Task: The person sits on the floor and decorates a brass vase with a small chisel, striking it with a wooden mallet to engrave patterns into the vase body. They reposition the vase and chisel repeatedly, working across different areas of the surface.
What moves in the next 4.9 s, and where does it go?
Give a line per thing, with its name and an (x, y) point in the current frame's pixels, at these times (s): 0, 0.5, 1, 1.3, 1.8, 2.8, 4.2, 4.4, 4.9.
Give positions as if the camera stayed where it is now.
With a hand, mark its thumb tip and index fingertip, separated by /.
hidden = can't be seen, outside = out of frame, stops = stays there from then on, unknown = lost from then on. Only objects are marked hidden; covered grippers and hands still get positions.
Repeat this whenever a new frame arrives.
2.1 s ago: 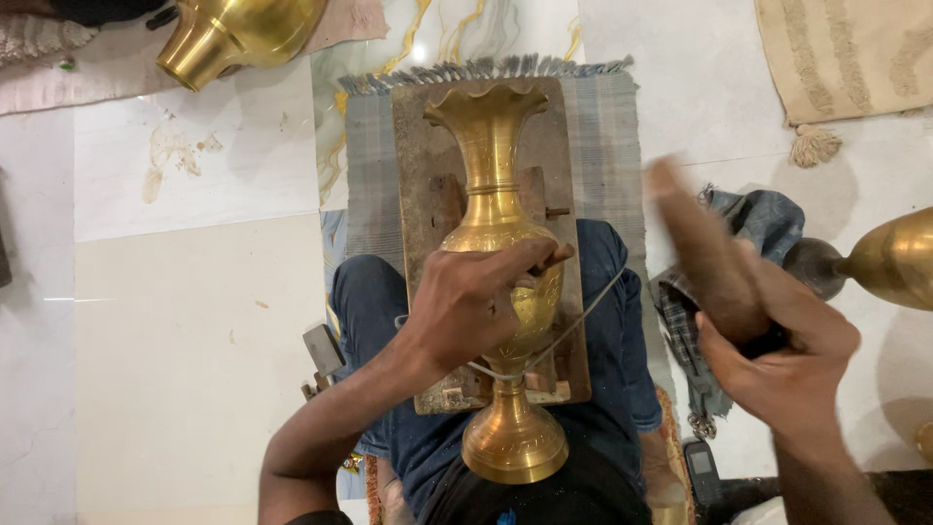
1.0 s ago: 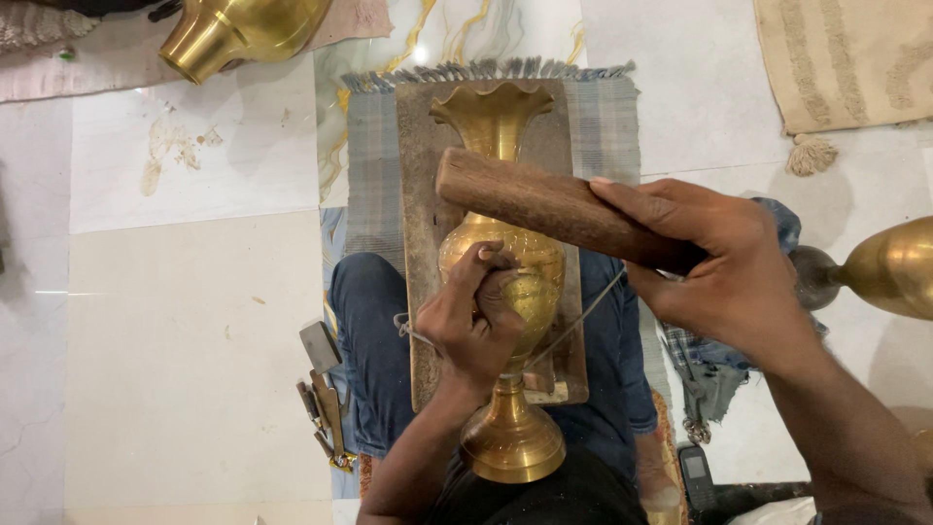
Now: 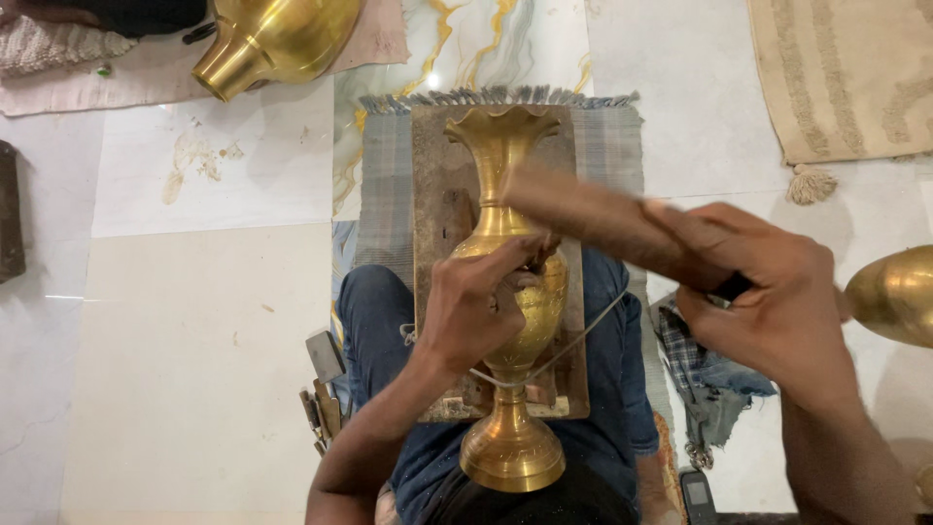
wooden stick mallet: (671, 245) (634, 346) (674, 368) (692, 346) (691, 236) (617, 225) (668, 224) (675, 256) (691, 239)
small metal chisel: (536, 258) (575, 267) (585, 291) (579, 276) (533, 252) (504, 266) (550, 231) (561, 238) (553, 244)
left hand: (512, 287)/(547, 234) (540, 270)/(596, 254) (557, 278)/(606, 288) (541, 266)/(598, 266) (514, 280)/(537, 234) (499, 265)/(504, 243) (522, 264)/(555, 226) (539, 258)/(577, 234) (534, 257)/(567, 232)
right hand: (691, 293)/(654, 215) (613, 375)/(637, 318) (656, 382)/(700, 345) (668, 360)/(710, 313) (690, 275)/(677, 181) (649, 256)/(549, 194) (683, 264)/(651, 180) (663, 296)/(669, 217) (715, 281)/(683, 208)

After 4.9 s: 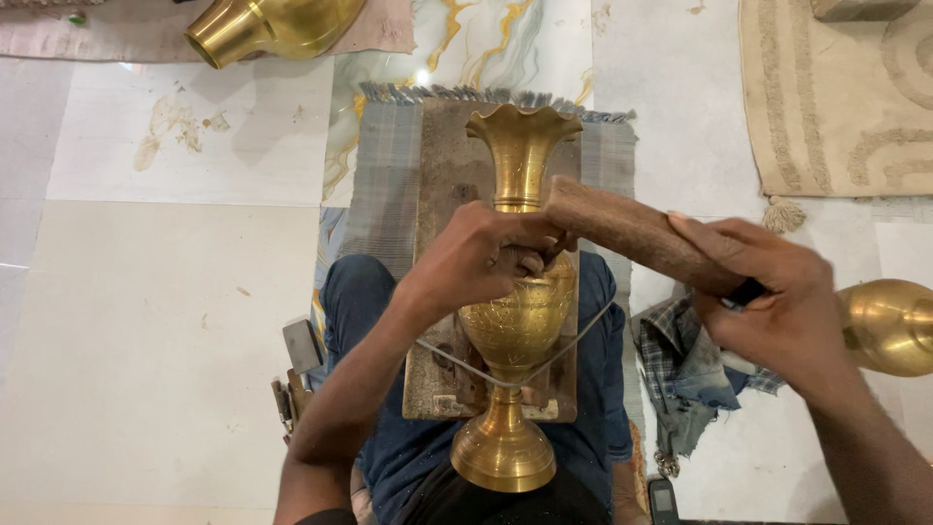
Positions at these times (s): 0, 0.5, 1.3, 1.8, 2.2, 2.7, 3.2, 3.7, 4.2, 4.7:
wooden stick mallet: (685, 255) (657, 177) (623, 171) (668, 197) (684, 211) (673, 180) (649, 174) (666, 201) (687, 221) (674, 190)
small metal chisel: (554, 248) (523, 241) (502, 245) (543, 218) (537, 240) (520, 248) (505, 234) (539, 220) (553, 234) (541, 222)
left hand: (532, 259)/(569, 238) (511, 268)/(521, 224) (493, 259)/(493, 227) (512, 253)/(543, 215) (514, 236)/(546, 198) (514, 254)/(518, 225) (499, 254)/(505, 220) (525, 238)/(545, 213) (529, 240)/(566, 210) (521, 246)/(542, 205)
right hand: (704, 297)/(682, 225) (684, 232)/(635, 118) (644, 206)/(563, 125) (693, 248)/(654, 182) (699, 243)/(645, 173) (683, 216)/(578, 174) (662, 209)/(558, 149) (682, 246)/(632, 168) (699, 259)/(675, 163) (692, 235)/(638, 159)

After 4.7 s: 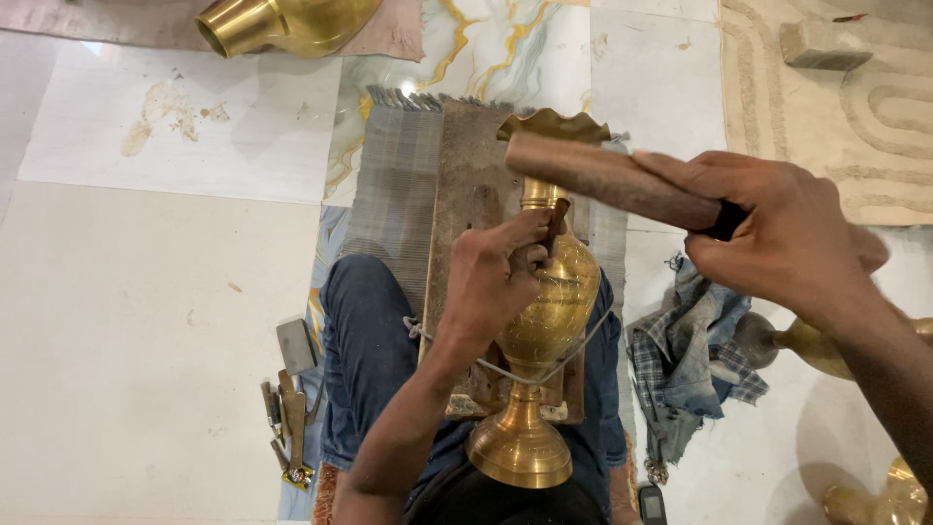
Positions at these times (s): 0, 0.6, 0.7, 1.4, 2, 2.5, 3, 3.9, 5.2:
wooden stick mallet: (685, 201) (603, 433) (591, 473) (539, 504) (680, 442) (633, 400) (621, 399) (641, 399) (590, 214)
small metal chisel: (554, 227) (422, 343) (429, 368) (467, 373) (486, 291) (613, 290) (613, 318) (617, 316) (524, 280)
left hand: (532, 250)/(556, 211) (431, 350)/(426, 327) (440, 380)/(438, 359) (479, 386)/(478, 365) (492, 311)/(498, 285) (575, 292)/(627, 277) (579, 304)/(626, 315) (584, 301)/(615, 313) (510, 299)/(522, 263)
right hand: (700, 244)/(653, 171) (574, 446)/(574, 421) (576, 474)/(605, 436) (549, 478)/(545, 449) (615, 423)/(636, 394) (580, 414)/(596, 387) (589, 430)/(631, 390) (611, 426)/(654, 386) (625, 256)/(575, 173)

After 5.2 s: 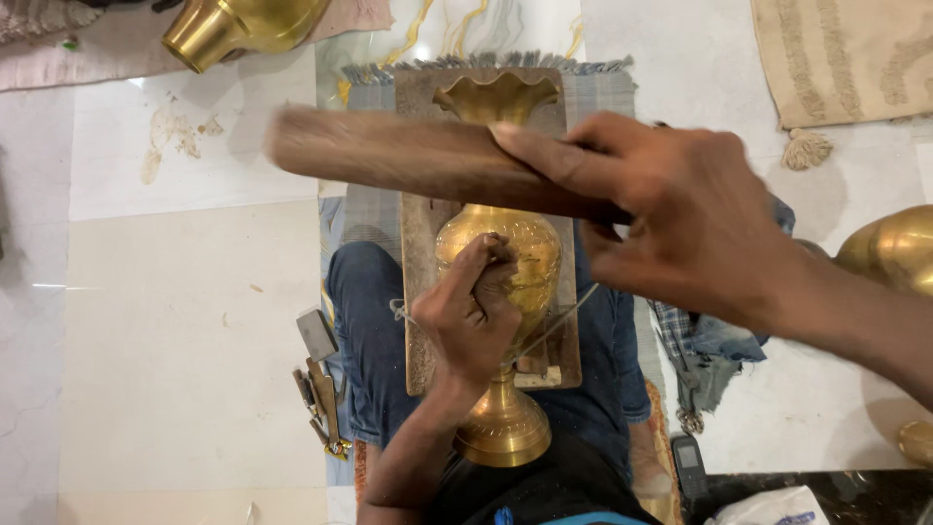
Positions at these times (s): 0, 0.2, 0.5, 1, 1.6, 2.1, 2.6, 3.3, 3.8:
wooden stick mallet: (532, 175) (486, 208) (534, 217) (529, 189) (498, 130) hidden hidden (507, 85) (643, 248)
small metal chisel: (499, 249) (491, 258) (492, 273) (520, 242) (493, 242) hidden hidden (485, 219) (551, 237)
left hand: (489, 270)/(492, 233) (492, 276)/(498, 250) (498, 264)/(502, 246) (508, 269)/(521, 228) (492, 240)/(513, 232) (422, 240)/(426, 226) (460, 224)/(460, 211) (493, 242)/(499, 208) (504, 252)/(561, 217)
right hand: (587, 212)/(497, 136) (537, 230)/(433, 184) (561, 263)/(450, 212) (594, 222)/(533, 148) (555, 179)/(472, 94) (221, 110)/(122, 45) (189, 73)/(105, 10) (561, 143)/(485, 31) (627, 292)/(652, 215)

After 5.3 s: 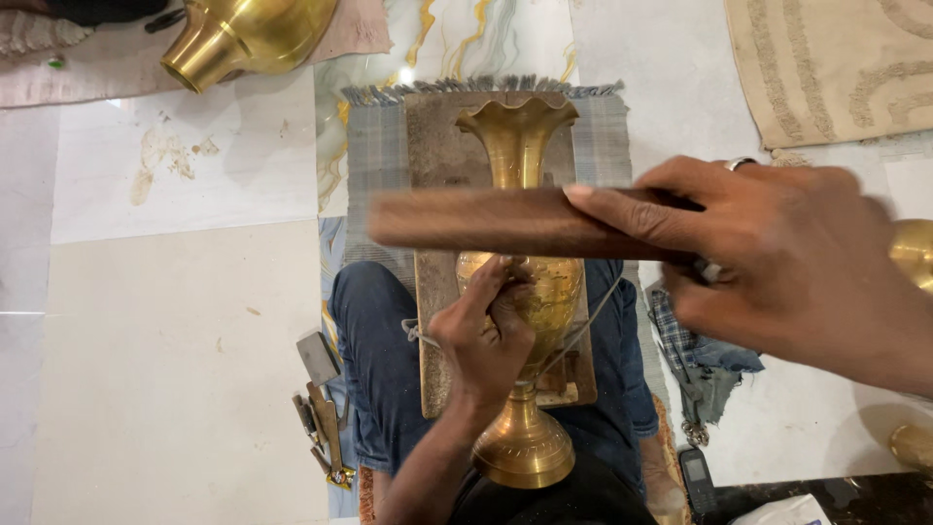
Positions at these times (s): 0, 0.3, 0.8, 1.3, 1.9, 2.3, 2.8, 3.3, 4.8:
wooden stick mallet: (620, 223) (559, 243) (596, 244) (664, 249) (700, 325) (692, 372) (658, 354) (685, 296) (556, 232)
small metal chisel: (507, 273) (502, 292) (502, 289) (545, 267) (576, 287) (590, 309) (558, 265) (554, 273) (503, 283)
left hand: (510, 283)/(515, 262) (503, 302)/(506, 272) (496, 294)/(503, 272) (517, 296)/(542, 252) (537, 299)/(590, 275) (566, 305)/(612, 305) (525, 274)/(570, 238) (528, 275)/(578, 247) (497, 286)/(502, 263)
right hand: (669, 260)/(583, 194) (623, 287)/(521, 214) (655, 284)/(565, 210) (694, 303)/(667, 222) (687, 363)/(705, 300) (666, 400)/(704, 359) (625, 393)/(660, 340) (705, 328)/(719, 259) (619, 264)/(525, 200)

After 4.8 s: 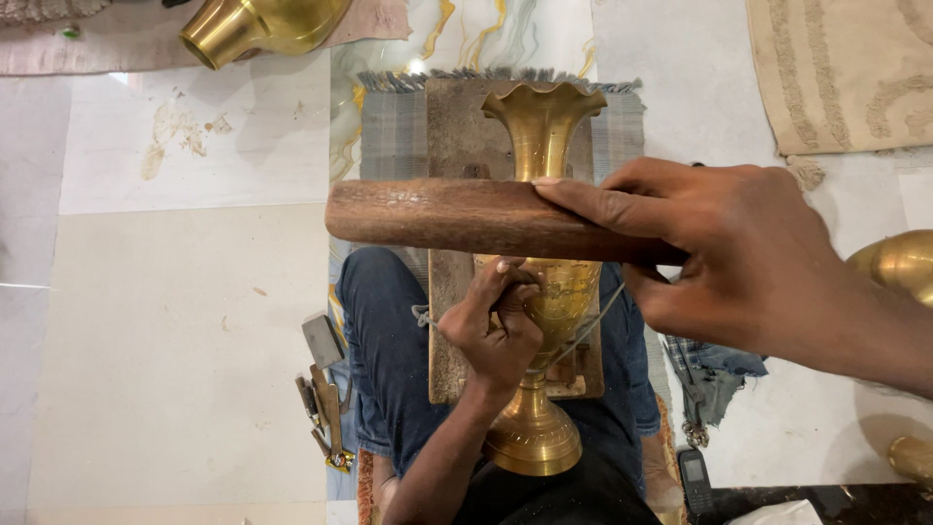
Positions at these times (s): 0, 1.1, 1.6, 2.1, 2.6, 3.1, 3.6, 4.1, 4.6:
wooden stick mallet: (576, 222) (707, 305) (679, 392) (662, 347) (707, 265) (650, 247) (616, 243) (579, 257) (628, 268)
small metal chisel: (516, 273) (571, 285) (597, 327) (526, 263) (547, 269) (521, 287) (510, 290) (502, 309) hidden
left hand: (510, 275)/(516, 253) (530, 302)/(573, 274) (550, 300)/(608, 322) (532, 280)/(542, 249) (519, 285)/(550, 243) (518, 285)/(533, 258) (507, 285)/(516, 271) (506, 297)/(514, 292) (507, 296)/(521, 284)
right hand: (637, 257)/(547, 188) (701, 347)/(714, 269) (662, 401)/(689, 383) (628, 381)/(670, 325) (706, 307)/(693, 238) (669, 280)/(594, 206) (679, 273)/(570, 213) (641, 288)/(535, 242) (645, 296)/(540, 246)

